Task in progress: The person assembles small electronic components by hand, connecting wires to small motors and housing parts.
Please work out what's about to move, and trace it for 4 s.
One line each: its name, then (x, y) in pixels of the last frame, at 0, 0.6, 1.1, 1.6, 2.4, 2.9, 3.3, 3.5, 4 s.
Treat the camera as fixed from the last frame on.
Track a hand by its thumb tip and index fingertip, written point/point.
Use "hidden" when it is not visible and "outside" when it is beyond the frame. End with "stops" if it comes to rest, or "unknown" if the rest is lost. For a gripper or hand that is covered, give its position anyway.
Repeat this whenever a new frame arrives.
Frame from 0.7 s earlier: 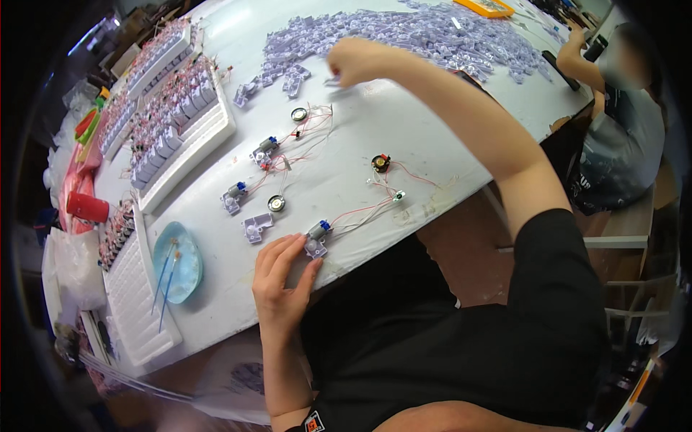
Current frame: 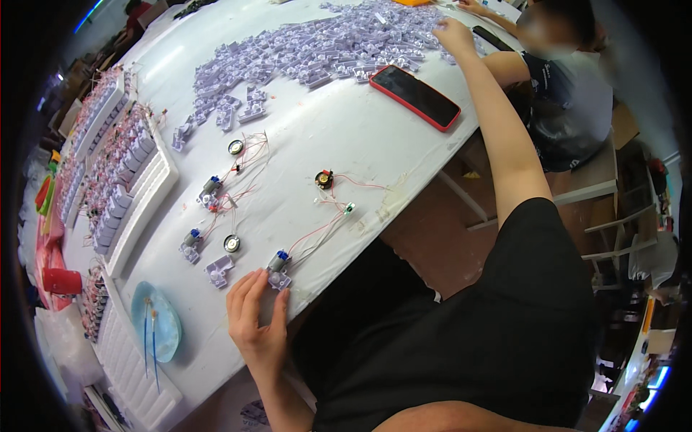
lavender plastic housing part: hidden (447, 58) (398, 32) (269, 122) (275, 118) stops
lavender plastic housing part: hidden hidden hidden hidden (435, 61) (304, 108) stops
right hand: (423, 33)/(431, 23) (434, 56)/(445, 52) (383, 46)/(388, 35) (265, 128)/(267, 110) (426, 59)/(432, 51) (302, 113)/(297, 91) (401, 43)/(405, 37) (407, 58)/(409, 50) (417, 63)/(415, 58)

